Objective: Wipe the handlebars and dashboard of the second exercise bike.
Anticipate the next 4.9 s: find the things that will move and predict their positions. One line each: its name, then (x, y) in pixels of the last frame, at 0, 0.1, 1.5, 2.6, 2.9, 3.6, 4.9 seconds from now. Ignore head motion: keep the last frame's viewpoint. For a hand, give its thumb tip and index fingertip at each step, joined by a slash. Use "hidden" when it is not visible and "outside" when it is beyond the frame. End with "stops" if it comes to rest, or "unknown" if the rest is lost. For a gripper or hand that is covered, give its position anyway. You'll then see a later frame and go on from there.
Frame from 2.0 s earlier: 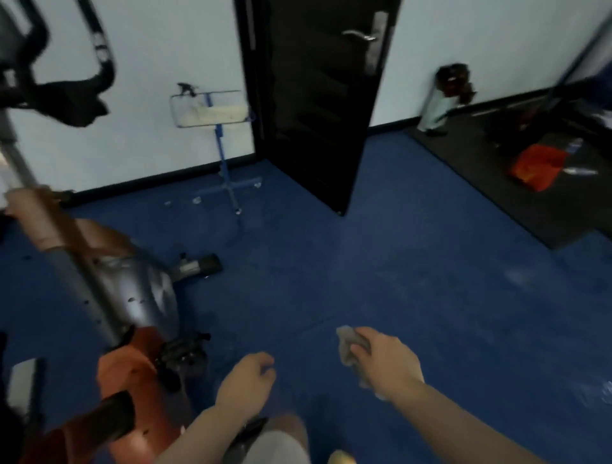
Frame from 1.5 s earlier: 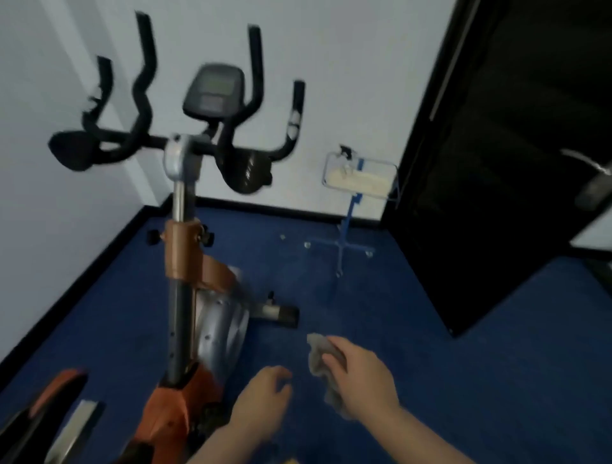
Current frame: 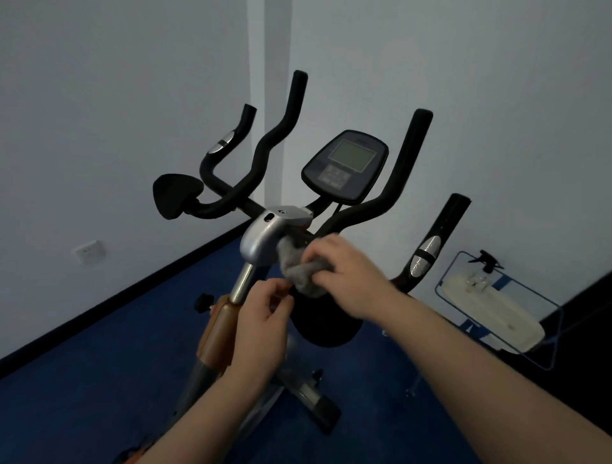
gray cleaning rag: (299, 268) (293, 277) (324, 277) (315, 301) (310, 334) (351, 264) (409, 251)
left hand: (290, 295)/(301, 285) (288, 295)/(298, 285) (296, 278)/(304, 284) (285, 276)/(303, 279) (291, 275)/(305, 282) (320, 256)/(323, 261) (379, 253)/(379, 260)
right hand: (313, 272)/(305, 266) (298, 265)/(297, 275) (329, 265)/(333, 279) (303, 326)/(315, 318) (307, 322)/(313, 322) (359, 280)/(338, 255) (426, 252)/(420, 237)

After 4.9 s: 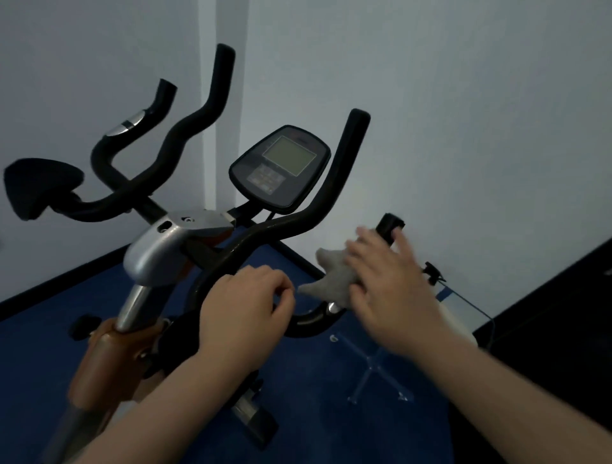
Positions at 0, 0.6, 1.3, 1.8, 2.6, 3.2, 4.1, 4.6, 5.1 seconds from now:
gray cleaning rag: (333, 278) (325, 288) (302, 361) (263, 318) (350, 306) (369, 244) (363, 239) (302, 340) (266, 305)
left hand: (290, 284)/(292, 291) (280, 282)/(286, 291) (268, 275)/(275, 276) (197, 290)/(205, 289) (302, 267)/(308, 260) (299, 274)/(306, 278) (303, 275)/(310, 280) (250, 281)/(258, 273) (189, 296)/(192, 290)
right hand: (350, 282)/(347, 261) (337, 266)/(351, 271) (277, 305)/(288, 303) (260, 303)/(258, 288) (344, 258)/(351, 265) (390, 204)/(380, 219) (380, 192)/(377, 211) (313, 321)/(315, 299) (261, 322)/(274, 299)

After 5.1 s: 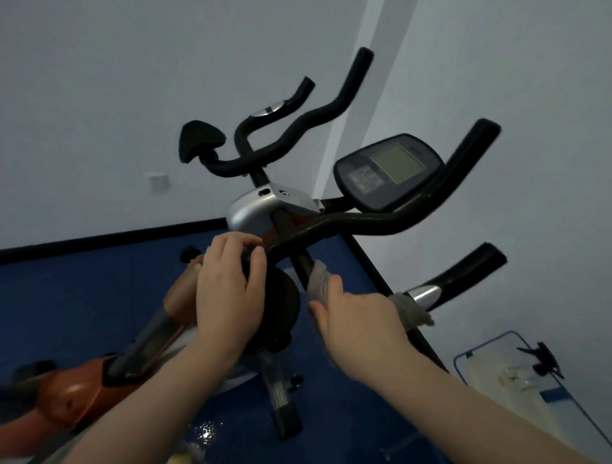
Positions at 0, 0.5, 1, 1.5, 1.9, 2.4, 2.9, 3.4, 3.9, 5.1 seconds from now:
gray cleaning rag: (319, 287) (348, 263) (316, 218) (301, 215) (281, 229) (269, 243) (340, 212) (335, 199) (345, 211) (431, 190)
left hand: (258, 247)/(262, 244) (253, 248)/(259, 247) (252, 246)/(258, 239) (253, 247)/(252, 242) (235, 245)/(245, 246) (249, 249)/(253, 257) (278, 229)/(287, 221) (304, 222)/(310, 210) (322, 222)/(330, 206) (407, 219)/(398, 202)
right hand: (309, 299)/(329, 286) (334, 227)/(337, 227) (320, 199)/(313, 197) (303, 222)/(284, 198) (283, 226)/(271, 218) (270, 250)/(260, 235) (342, 207)/(337, 196) (346, 193)/(345, 188) (345, 217)/(342, 204) (444, 200)/(429, 187)

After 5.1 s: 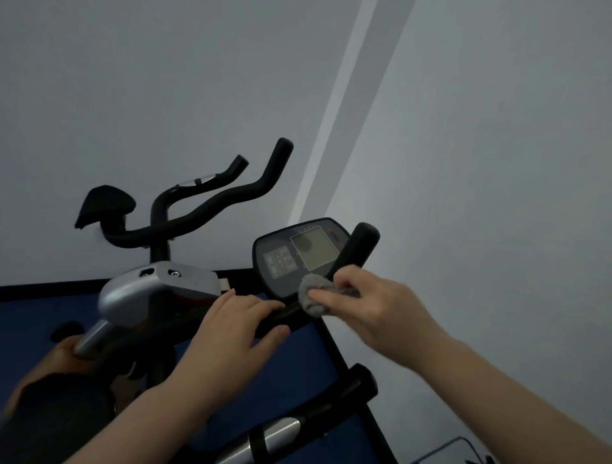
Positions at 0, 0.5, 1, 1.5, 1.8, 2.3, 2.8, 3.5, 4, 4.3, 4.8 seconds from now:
gray cleaning rag: (318, 293) (308, 283) (316, 285) (384, 272) (368, 321) (303, 310) (273, 340) (314, 273) (219, 299) (223, 295) (129, 327)
left hand: (289, 324)/(289, 300) (268, 322)/(261, 288) (257, 314)/(272, 306) (299, 295)/(312, 286) (300, 298)/(313, 280) (249, 311)/(267, 304) (239, 306)/(258, 307) (230, 306)/(248, 297) (114, 336)/(140, 327) (85, 340)/(110, 334) (77, 343)/(103, 334)
right hand: (332, 305)/(315, 290) (311, 296)/(303, 291) (342, 294)/(319, 282) (382, 245)/(384, 222) (373, 267)/(362, 267) (340, 294)/(327, 276) (320, 296)/(296, 294) (307, 284)/(313, 276) (189, 304)/(198, 295) (211, 294)/(221, 283) (109, 346)/(108, 329)

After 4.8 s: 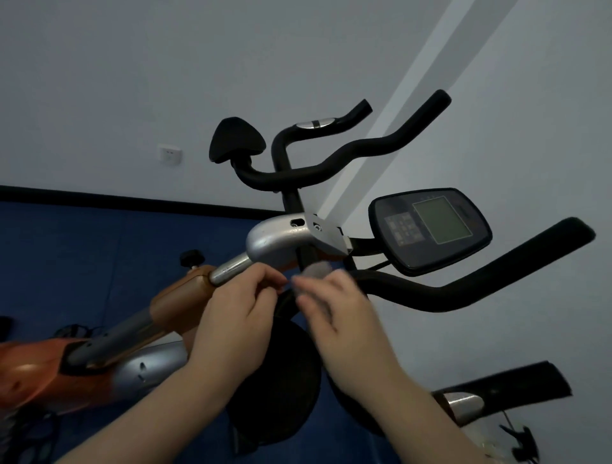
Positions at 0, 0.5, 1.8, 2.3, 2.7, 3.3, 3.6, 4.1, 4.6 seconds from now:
gray cleaning rag: (314, 280) (311, 261) (269, 228) (319, 227) (316, 225) (333, 243) (434, 215) (394, 242) (407, 251)
left hand: (272, 287)/(291, 282) (275, 287)/(292, 287) (279, 288)/(284, 285) (309, 186)/(321, 190) (307, 193)/(316, 199) (323, 209)/(327, 202) (347, 209)/(347, 214) (352, 207)/(354, 217) (350, 208)/(351, 218)
right hand: (301, 295)/(290, 277) (309, 268)/(303, 257) (279, 240)/(257, 215) (313, 221)/(320, 219) (312, 229)/(319, 218) (337, 240)/(339, 245) (442, 204)/(446, 205) (389, 256)/(411, 226) (404, 255)/(445, 230)

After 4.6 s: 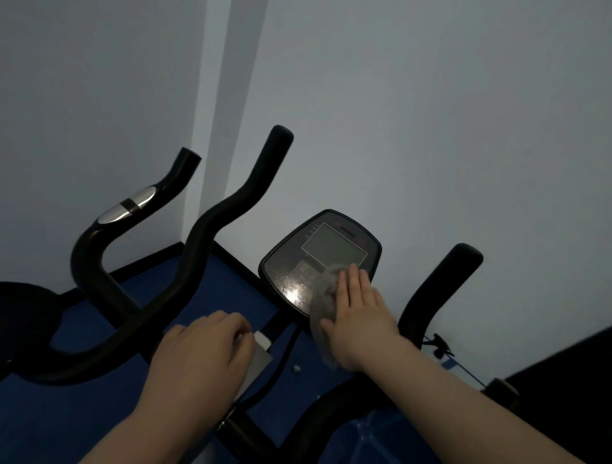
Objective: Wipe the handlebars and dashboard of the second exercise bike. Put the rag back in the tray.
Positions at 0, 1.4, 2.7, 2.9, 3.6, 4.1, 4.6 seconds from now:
gray cleaning rag: (325, 306) (334, 282) (285, 279) (272, 284) outside outside outside
left hand: (252, 321)/(258, 328) (250, 323)/(254, 325) (246, 323)/(246, 330) (247, 323)/(246, 328) outside outside outside
right hand: (324, 312)/(347, 266) (341, 273)/(372, 241) (292, 277)/(292, 241) (285, 287)/(287, 266) outside outside outside

